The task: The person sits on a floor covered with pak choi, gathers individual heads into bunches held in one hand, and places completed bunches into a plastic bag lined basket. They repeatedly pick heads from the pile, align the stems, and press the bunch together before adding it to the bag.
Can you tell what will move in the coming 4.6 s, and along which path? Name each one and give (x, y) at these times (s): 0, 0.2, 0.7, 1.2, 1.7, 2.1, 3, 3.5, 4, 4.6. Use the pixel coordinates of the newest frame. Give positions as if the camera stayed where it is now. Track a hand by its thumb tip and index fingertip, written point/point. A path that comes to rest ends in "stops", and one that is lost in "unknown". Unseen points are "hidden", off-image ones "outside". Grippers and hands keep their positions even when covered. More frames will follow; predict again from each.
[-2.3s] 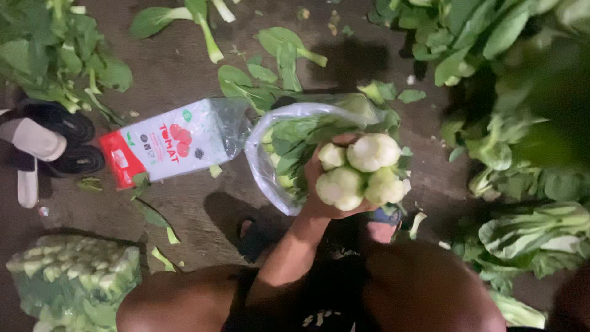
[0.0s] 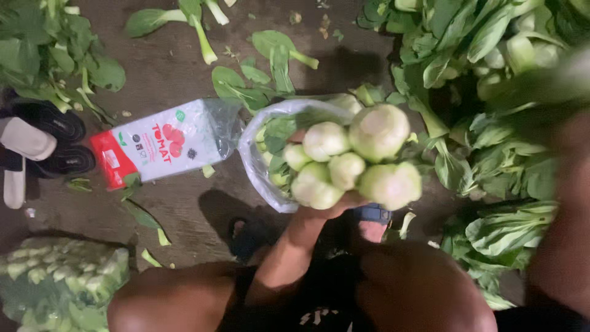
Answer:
clear plastic bag: (300, 152) (300, 152) (300, 152) (300, 152) (300, 152) (302, 132) (287, 142) (277, 146) (264, 148) (301, 147)
bunch of pak choi: hidden (371, 149) (411, 143) (400, 140) (421, 130) (302, 145) (310, 157) (312, 161) (305, 171) (303, 151)
right hand: (541, 192)/(573, 64) (451, 176)/(461, 80) (458, 181)/(476, 119) (415, 199)/(420, 138) (390, 184)/(387, 125) (310, 184)/(281, 138) (265, 129)/(262, 119) (272, 133)/(276, 127) (272, 139)/(266, 137) (311, 205)/(299, 198)

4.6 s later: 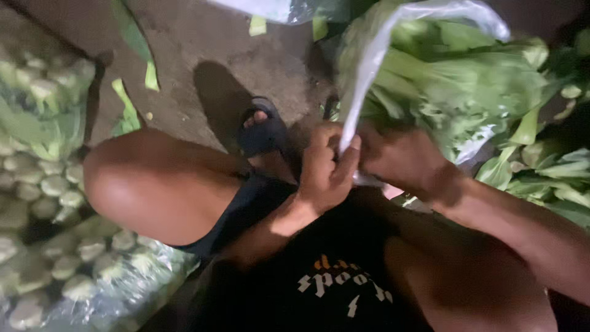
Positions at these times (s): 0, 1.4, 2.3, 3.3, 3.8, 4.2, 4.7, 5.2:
clear plastic bag: (424, 88) (434, 107) (463, 139) stops
bunch of pak choi: hidden hidden hidden (516, 183) (493, 201) (456, 194) (468, 204) (474, 191)
left hand: (353, 142)/(344, 132) (379, 126)/(427, 85) (437, 210)/(498, 162) (519, 216)/(515, 193) (471, 227)/(490, 192) (459, 221)/(474, 204) (446, 217)/(450, 213) (468, 216)/(492, 178)
right hand: (378, 154)/(369, 139) (500, 110)/(515, 111) outside (558, 193)/(576, 182) (539, 228)/(542, 217) outside (589, 269)/outside (498, 199)/(529, 203)

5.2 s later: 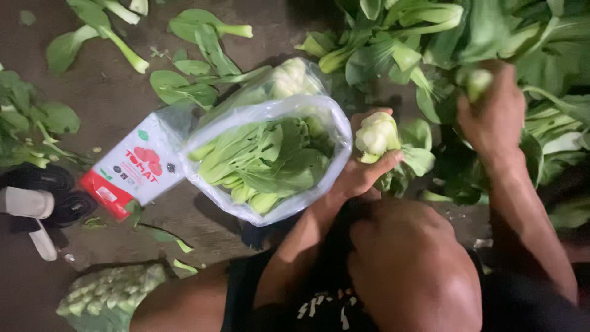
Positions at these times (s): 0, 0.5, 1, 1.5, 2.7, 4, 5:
bunch of pak choi: (379, 136) (382, 122) (410, 139) (390, 145) (377, 151) (376, 149) (387, 149)
small handful of pak choi: (477, 85) (471, 144) (424, 144) hidden hidden hidden hidden
left hand: (397, 159)/(384, 113) (430, 191)/(384, 97) (424, 171)/(398, 111) (414, 176)/(400, 134) (388, 168)/(390, 146) (393, 175)/(386, 150) (400, 166)/(388, 139)
right hand: (456, 96)/(486, 71) (431, 157)/(463, 115) (480, 158)/(434, 95) (455, 9)/outside (510, 106)/(505, 94) (382, 82)/(363, 62) (377, 80)/(358, 68)

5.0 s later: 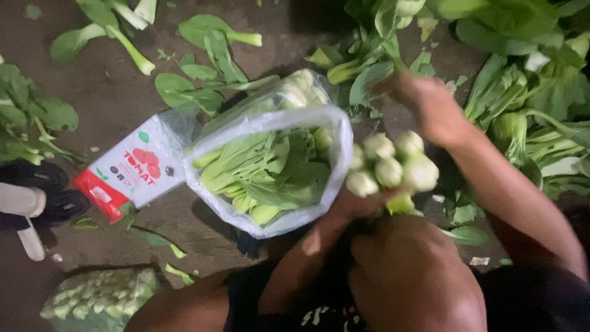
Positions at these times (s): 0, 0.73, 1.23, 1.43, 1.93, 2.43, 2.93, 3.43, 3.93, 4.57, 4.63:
clear plastic bag: (269, 159) (269, 159) (269, 159) (269, 159) (269, 159) (269, 159) (269, 159) (269, 159) (275, 145) (274, 152) (270, 152)
bunch of pak choi: (392, 166) (390, 171) (381, 170) (373, 176) (362, 174) (379, 189) (379, 146) (208, 121) (270, 150) (309, 154) (302, 152)
pair of pak choi heads: hidden hidden hidden (526, 67) (433, 143) (546, 118) (453, 119) hidden hidden hidden hidden
left hand: (404, 184)/(393, 156) (400, 179)/(388, 150) (401, 185)/(392, 156) (398, 187)/(392, 157) (383, 183)/(378, 154) (388, 187)/(368, 150) (402, 176)/(389, 133) (272, 146)/(237, 105) (309, 157)/(253, 85) (319, 149)/(307, 119) (322, 145)/(301, 108)
right hand: (386, 98)/(367, 84) (502, 108)/(512, 102) outside (491, 79)/(512, 38) (456, 185)/(422, 113) (533, 176)/(531, 78) (430, 186)/(463, 58) (330, 90)/(341, 40) (359, 93)/(360, 91) (334, 110)/(342, 119) (332, 113)/(340, 121)

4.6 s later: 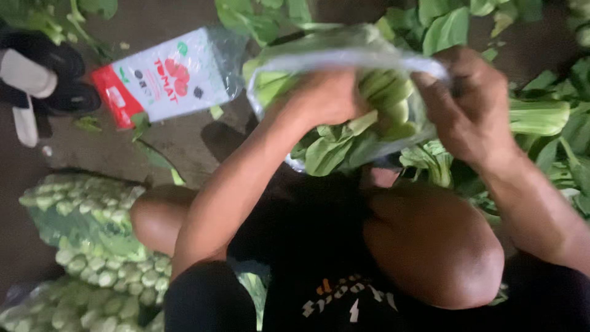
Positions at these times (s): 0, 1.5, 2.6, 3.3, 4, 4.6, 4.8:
clear plastic bag: (343, 97) (351, 92) (363, 71) (312, 60) stops
bunch of pak choi: (364, 111) (366, 94) (334, 77) stops
bunch of pak choi: hidden hidden hidden hidden hidden (534, 165) (551, 170)
left hand: (378, 111)/(369, 70) (414, 109)/(403, 57) (287, 91)/(286, 89) (200, 90)/(179, 68) (196, 89)/(145, 73) (259, 136)/(241, 122) (441, 191)/(439, 186)
right hand: (420, 77)/(422, 88) (440, 93)/(428, 123) (437, 10)/(436, 19) (514, 133)/(523, 118) (525, 196)/(555, 176) (513, 173)/(549, 167) (539, 175)/(576, 167)

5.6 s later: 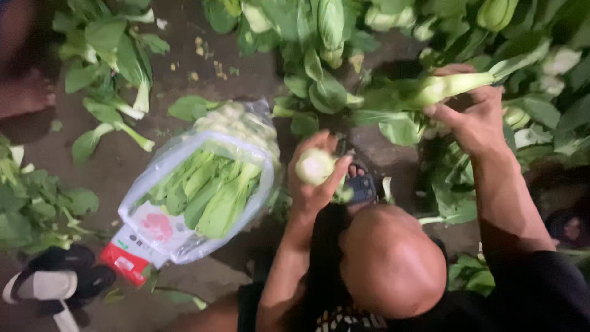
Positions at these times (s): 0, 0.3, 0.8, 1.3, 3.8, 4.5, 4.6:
bunch of pak choi: (315, 168) (344, 136) (315, 148) (303, 137) hidden hidden hidden
slender pak choi head: (438, 89) (359, 117) (326, 129) (306, 116) hidden hidden hidden
large pak choi head: hidden hidden hidden hidden outside (405, 82) (348, 147)
left hand: (348, 159)/(324, 133) (372, 154)/(350, 116) (341, 168)/(318, 123) (326, 178)/(305, 130) unknown
right hand: (425, 105)/(431, 80) (392, 115)/(393, 100) (329, 135)/(324, 95) outside outside (398, 102)/(403, 70) (360, 158)/(344, 118)

